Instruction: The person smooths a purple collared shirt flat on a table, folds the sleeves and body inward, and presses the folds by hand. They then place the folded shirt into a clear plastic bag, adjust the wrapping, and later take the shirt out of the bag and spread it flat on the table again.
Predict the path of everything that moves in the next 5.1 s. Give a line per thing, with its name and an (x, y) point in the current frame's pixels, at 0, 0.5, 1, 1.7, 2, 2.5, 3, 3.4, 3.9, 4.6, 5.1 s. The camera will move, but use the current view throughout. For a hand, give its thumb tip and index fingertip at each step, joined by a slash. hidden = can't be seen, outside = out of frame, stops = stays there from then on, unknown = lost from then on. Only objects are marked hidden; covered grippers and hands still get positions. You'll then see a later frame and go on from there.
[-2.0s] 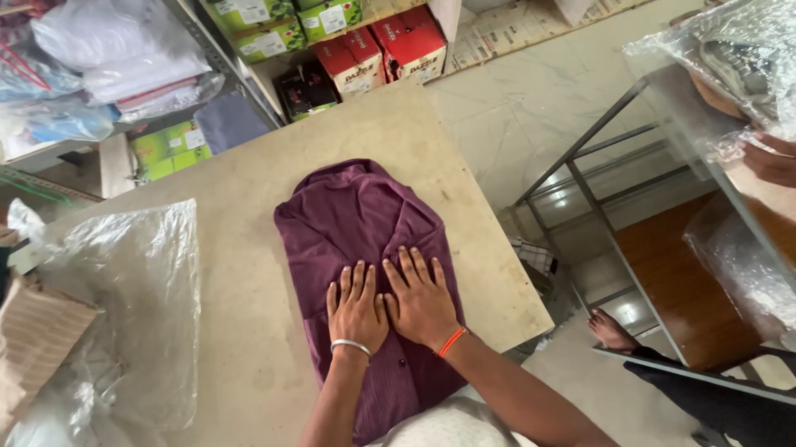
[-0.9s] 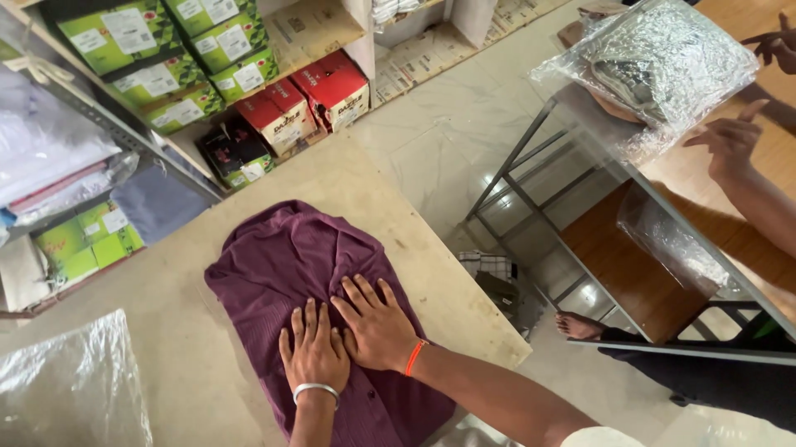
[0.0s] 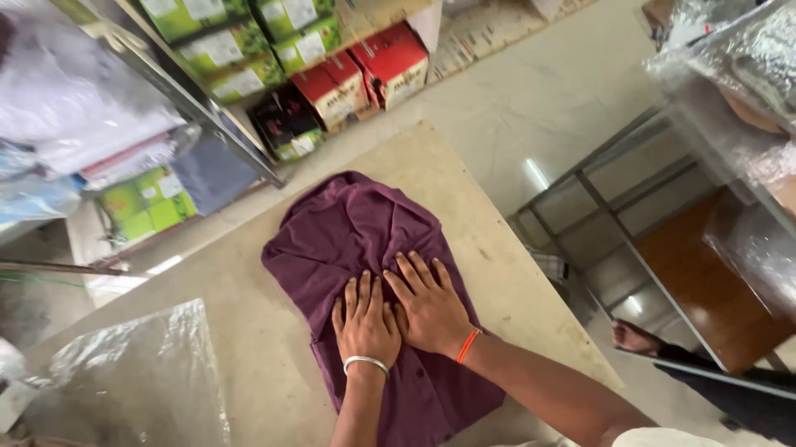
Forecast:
purple collared shirt: (376, 304) (390, 311) (383, 322) (371, 306) (386, 313) (379, 310) (378, 311) (380, 328) stops
left hand: (384, 305)/(373, 276) (400, 320)/(371, 275) (432, 263)/(396, 232) (443, 246)/(407, 215) (430, 295)/(380, 260) (434, 341)/(391, 313) (434, 340)/(392, 311) (414, 359)/(371, 326) (292, 383)/(258, 370) (299, 380)/(267, 366) (291, 382)/(257, 368)
right hand: (395, 306)/(390, 270) (426, 311)/(417, 284) (498, 278)/(490, 271) (498, 256)/(489, 251) (496, 256)/(487, 255) (504, 252)/(497, 249) (467, 345)/(479, 328) (491, 338)/(478, 308) (560, 316)/(547, 325) (603, 298)/(574, 293) (505, 430)/(461, 367)

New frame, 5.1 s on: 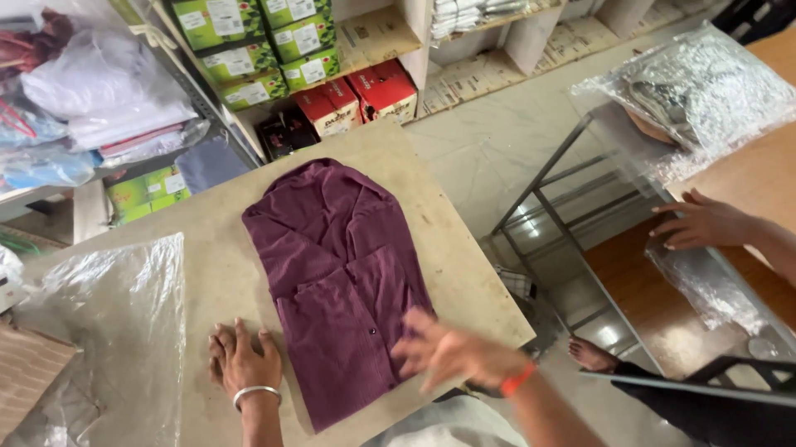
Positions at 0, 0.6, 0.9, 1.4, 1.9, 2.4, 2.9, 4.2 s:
left hand: (265, 332)/(237, 318) (261, 334)/(234, 322) (260, 335)/(235, 322) (263, 331)/(238, 318) (255, 335)/(236, 321) (249, 341)/(240, 323) (252, 343)/(242, 328) (316, 239)/(296, 217)
right hand: (436, 358)/(409, 317) (475, 307)/(467, 294) (449, 308)/(445, 303) (579, 295)/(570, 284) (421, 321)/(416, 312) (426, 324)/(423, 299) (427, 326)/(420, 306) (332, 237)/(331, 223)

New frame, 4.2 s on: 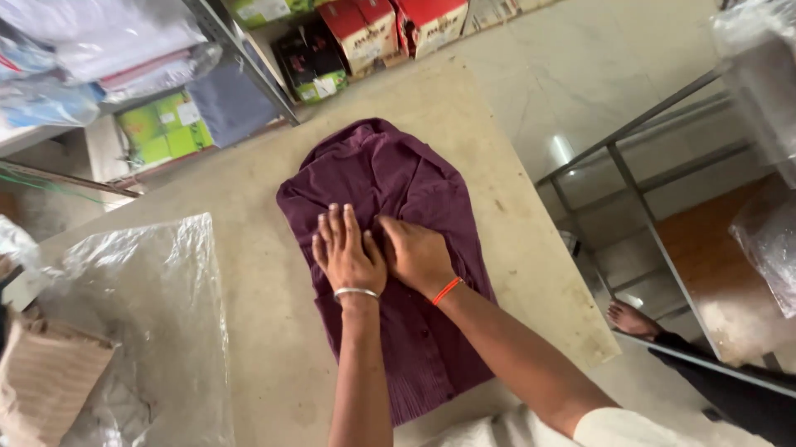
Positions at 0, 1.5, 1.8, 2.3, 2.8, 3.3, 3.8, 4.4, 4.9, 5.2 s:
purple collared shirt: (388, 267) (355, 223) (364, 239) (399, 345) (407, 352) (405, 340) (398, 301) (395, 291) stops
left hand: (367, 229)/(342, 202) (337, 186)/(310, 165) (342, 203)/(314, 180) (382, 304)/(355, 274) (395, 319)/(366, 291) (392, 311)/(364, 279) (385, 254)/(363, 225) (383, 247)/(348, 219) (366, 239)/(338, 211) (374, 387)/(373, 350)
right hand: (387, 230)/(385, 213) (343, 176)/(346, 138) (348, 193)/(350, 151) (392, 306)/(397, 267) (404, 320)/(405, 283) (402, 313)/(403, 277) (394, 255)/(399, 222) (392, 247)/(396, 216) (408, 274)/(429, 222) (466, 417)/(463, 369)

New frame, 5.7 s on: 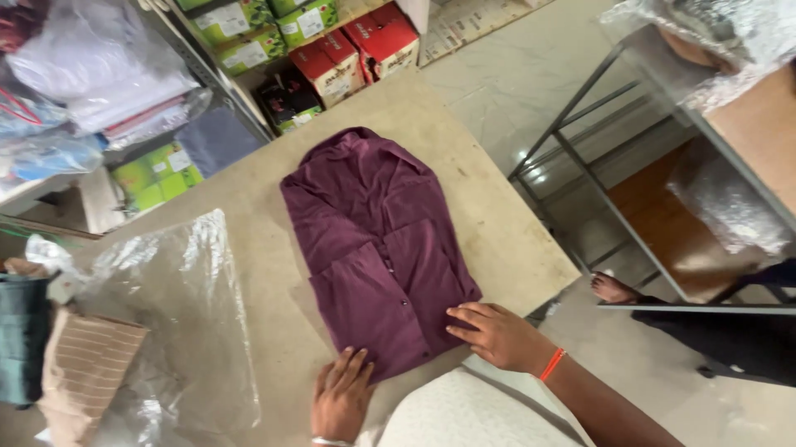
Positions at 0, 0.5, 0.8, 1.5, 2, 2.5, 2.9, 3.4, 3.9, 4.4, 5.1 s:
purple collared shirt: (377, 252) (383, 255) (394, 269) (421, 311) (400, 280) (386, 269) (398, 270) (403, 273) (402, 270) (404, 274) (412, 303)
left hand: (373, 385)/(369, 364) (352, 385)/(351, 366) (346, 398)/(347, 383) (371, 425)/(374, 400) (329, 278)/(331, 280) (314, 266)/(309, 264) (356, 258)/(330, 238) (357, 256)/(331, 235) (311, 303)/(297, 284) (310, 304)/(303, 286) (312, 306)/(304, 287)
right hand: (469, 350)/(451, 329) (482, 331)/(465, 323) (497, 342)/(486, 337) (513, 327)/(506, 331) (432, 201)/(424, 203) (397, 194)/(392, 189) (387, 226)/(385, 198) (387, 225)/(384, 196) (428, 337)/(396, 292) (416, 290)/(397, 286) (417, 258)/(404, 241)

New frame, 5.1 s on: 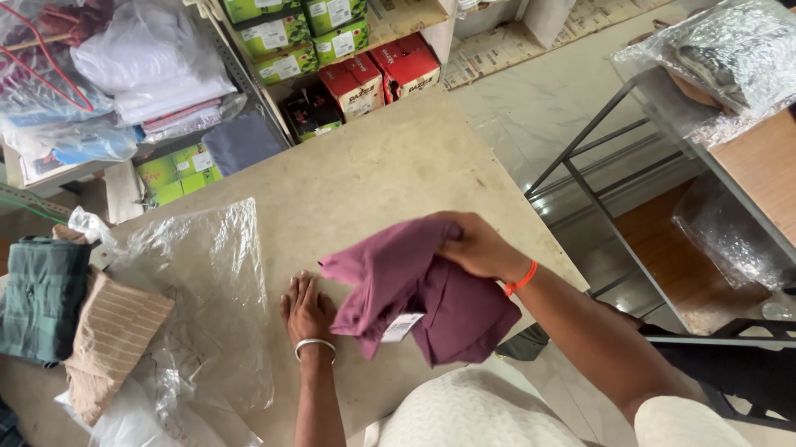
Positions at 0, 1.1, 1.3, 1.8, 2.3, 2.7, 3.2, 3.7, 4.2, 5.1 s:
left hand: (320, 296)/(314, 278) (318, 292)/(312, 274) (314, 289)/(310, 272) (362, 298)/(348, 283) (376, 256)/(370, 249) (378, 266)/(372, 257) (385, 280)/(370, 240) (377, 285)/(371, 251) (385, 305)/(354, 302) (363, 310)/(345, 294)
right hand: (428, 246)/(417, 231) (463, 320)/(450, 311) (463, 338)/(454, 327) (479, 329)/(471, 331) (485, 334)/(471, 332) (479, 330)/(471, 330) (492, 312)/(484, 308) (495, 305)/(488, 299) (483, 281)/(500, 254) (491, 281)/(497, 275)

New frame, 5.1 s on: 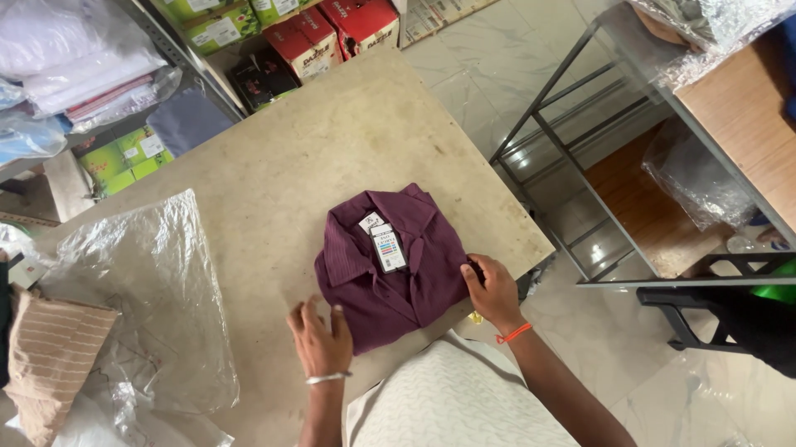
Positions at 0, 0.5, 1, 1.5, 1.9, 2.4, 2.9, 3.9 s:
left hand: (332, 306)/(312, 290) (341, 329)/(340, 313) (351, 325)/(335, 333) (356, 331)/(358, 326) (350, 334)/(329, 321) (382, 309)/(358, 279) (387, 297)/(375, 265) (388, 304)/(353, 267)

